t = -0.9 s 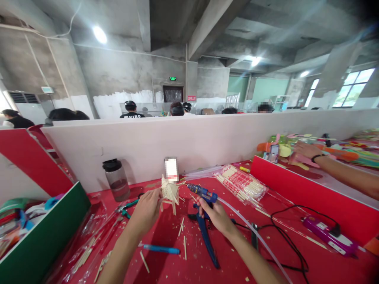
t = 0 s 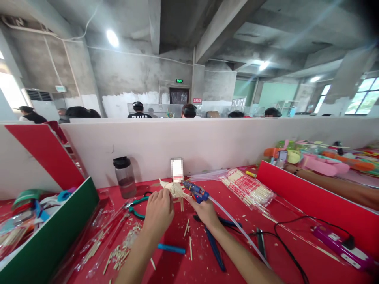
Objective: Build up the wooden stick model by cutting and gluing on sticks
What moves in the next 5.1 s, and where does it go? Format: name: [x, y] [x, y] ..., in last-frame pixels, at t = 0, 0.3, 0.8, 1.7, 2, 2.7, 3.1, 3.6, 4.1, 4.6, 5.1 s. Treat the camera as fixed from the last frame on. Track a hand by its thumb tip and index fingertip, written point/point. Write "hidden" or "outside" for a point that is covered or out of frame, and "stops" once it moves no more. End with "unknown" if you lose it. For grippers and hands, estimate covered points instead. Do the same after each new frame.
blue hot glue gun: [197, 192] [202, 200] [197, 208] [196, 206] [197, 208] [196, 205] [197, 203] [197, 208] [197, 204] [198, 205] [198, 208]
left hand: [169, 199]/[170, 200] [170, 199]/[171, 200] [170, 199]/[172, 197] [170, 200]/[171, 196] [169, 199]/[171, 194] stops
right hand: [190, 196]/[191, 193] [198, 202]/[198, 205] [193, 209]/[198, 214] [191, 207]/[197, 212] [193, 209]/[197, 211] [192, 206]/[197, 211] [193, 205]/[197, 210] [192, 210]/[197, 215] [193, 206]/[197, 211] [193, 207]/[197, 212] [191, 210]/[197, 215]

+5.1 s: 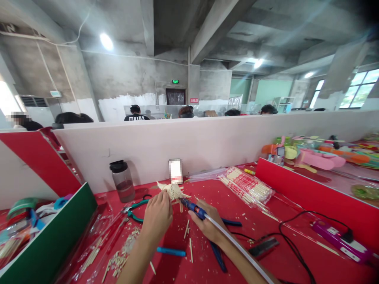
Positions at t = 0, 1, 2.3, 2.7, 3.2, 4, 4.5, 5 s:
blue hot glue gun: [196, 209] [216, 192] [207, 196] [209, 196] stops
left hand: [167, 202]/[169, 194] [161, 201]/[165, 201] [163, 200]/[166, 201] [168, 198]/[169, 201] [171, 198]/[172, 199] [171, 199]/[173, 199] [168, 195]/[168, 191] [171, 194]/[168, 189]
right hand: [190, 211]/[196, 217] [218, 203]/[212, 206] [210, 204]/[213, 204] [189, 204]/[188, 192] [181, 201]/[178, 196] stops

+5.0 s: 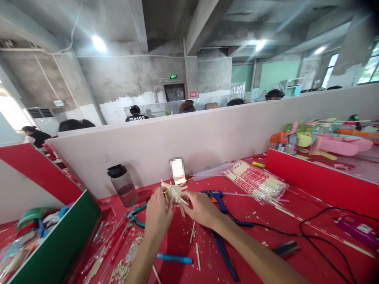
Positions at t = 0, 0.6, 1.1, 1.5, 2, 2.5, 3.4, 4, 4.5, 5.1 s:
left hand: [171, 197]/[168, 192] [174, 198]/[170, 192] [150, 190]/[152, 193] [150, 190]/[148, 195] [148, 198]/[154, 192] [168, 200]/[169, 202] [172, 203]/[172, 206] [164, 195]/[162, 202] [170, 202]/[168, 208] [175, 202]/[172, 212]

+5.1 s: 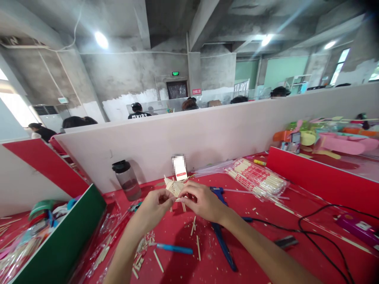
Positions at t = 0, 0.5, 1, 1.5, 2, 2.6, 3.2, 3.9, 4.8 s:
left hand: [178, 196]/[174, 205] [176, 194]/[175, 201] [171, 193]/[167, 203] [162, 192]/[166, 192] [163, 195]/[165, 203] [182, 236]/[184, 238] [174, 232]/[179, 227] [178, 197]/[179, 193] [171, 205]/[173, 207]
right hand: [180, 200]/[179, 200] [182, 192]/[181, 200] [182, 194]/[182, 198] [184, 192]/[182, 194] [189, 193]/[190, 200] [199, 217]/[208, 234] [200, 227]/[200, 238] [188, 210]/[189, 214] [184, 211]/[184, 213]

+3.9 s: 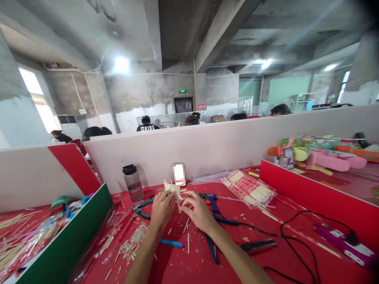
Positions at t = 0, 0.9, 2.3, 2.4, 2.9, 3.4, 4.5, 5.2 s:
left hand: [174, 197]/[176, 194] [168, 203]/[170, 205] [180, 230]/[180, 236] [181, 231]/[179, 237] [185, 240]/[177, 244] [172, 223]/[171, 228] [173, 232]/[179, 222] [172, 239]/[187, 227]
right hand: [181, 206]/[182, 209] [178, 209]/[178, 210] [179, 226]/[182, 228] [179, 228]/[183, 229] [180, 240]/[184, 236] [184, 221]/[185, 221] [182, 218]/[181, 218] [182, 221]/[184, 226]

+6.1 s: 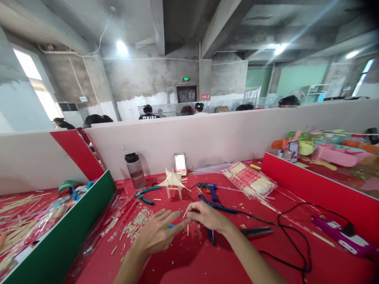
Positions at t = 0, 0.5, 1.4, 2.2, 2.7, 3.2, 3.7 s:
left hand: [175, 226]/[190, 220] [171, 221]/[185, 211] [175, 225]/[189, 217] [173, 219]/[183, 211] [180, 192]/[179, 192] [181, 186]/[179, 191] [186, 191]/[183, 197]
right hand: [185, 214]/[187, 219] [186, 206]/[188, 209] [186, 206]/[183, 208] [189, 212]/[189, 216] [186, 210]/[187, 212] [187, 209]/[183, 210] [189, 203]/[188, 208]

